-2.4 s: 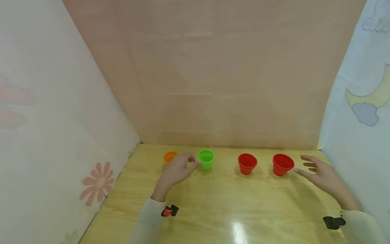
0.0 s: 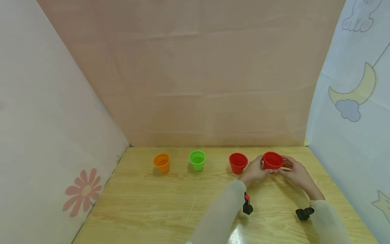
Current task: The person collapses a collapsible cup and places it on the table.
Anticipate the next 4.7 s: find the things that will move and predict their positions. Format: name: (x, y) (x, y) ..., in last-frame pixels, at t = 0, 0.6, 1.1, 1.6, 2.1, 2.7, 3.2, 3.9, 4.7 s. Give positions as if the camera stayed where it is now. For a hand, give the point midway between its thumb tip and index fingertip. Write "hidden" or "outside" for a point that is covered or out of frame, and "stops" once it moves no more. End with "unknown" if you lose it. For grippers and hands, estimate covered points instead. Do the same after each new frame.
red collapsible cup: (272, 161) (274, 161) (272, 160) (265, 160) (248, 166) (229, 175) (218, 184) (212, 191) (213, 193)
left hand: (277, 165) (280, 164) (278, 163) (269, 163) (252, 169) (233, 178) (221, 187) (214, 193) (215, 194)
right hand: (283, 165) (285, 165) (283, 163) (275, 164) (257, 171) (238, 179) (225, 188) (220, 195) (220, 195)

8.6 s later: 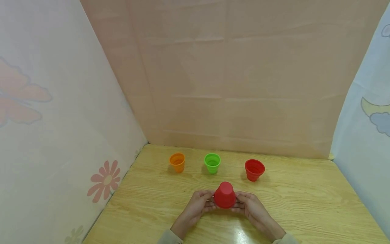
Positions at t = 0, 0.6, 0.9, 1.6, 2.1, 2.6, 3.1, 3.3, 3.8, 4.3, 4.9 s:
red collapsible cup: (225, 195) (225, 200) (226, 203) (227, 206) (228, 207) (228, 206) (223, 202) (223, 201) (223, 202) (223, 205) (226, 204)
left hand: (220, 196) (224, 198) (226, 199) (228, 201) (229, 205) (226, 204) (220, 200) (220, 200) (221, 202) (222, 204) (224, 203)
right hand: (235, 197) (234, 199) (235, 203) (237, 206) (238, 207) (238, 208) (234, 204) (235, 204) (234, 204) (235, 206) (236, 207)

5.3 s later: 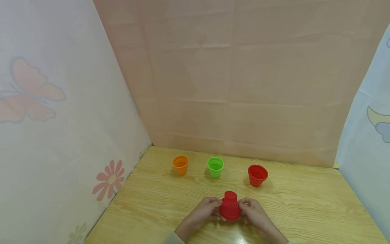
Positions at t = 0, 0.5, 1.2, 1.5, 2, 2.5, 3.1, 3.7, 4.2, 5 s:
red collapsible cup: (230, 207) (229, 205) (227, 205) (228, 205) (230, 203) (228, 205) (228, 199) stops
right hand: (239, 208) (238, 208) (233, 214) (232, 214) (237, 208) (236, 209) (237, 203) (234, 206) (232, 204) (237, 201)

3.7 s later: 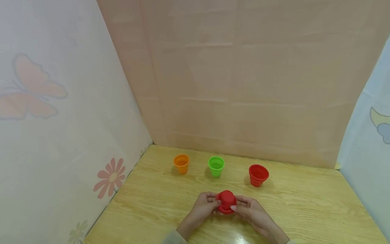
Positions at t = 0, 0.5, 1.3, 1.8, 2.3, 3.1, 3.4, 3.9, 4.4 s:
red collapsible cup: (227, 201) (227, 201) (228, 201) (229, 202) (230, 203) (229, 209) stops
left hand: (225, 203) (226, 202) (226, 204) (227, 205) (229, 202) (230, 211) (227, 209) stops

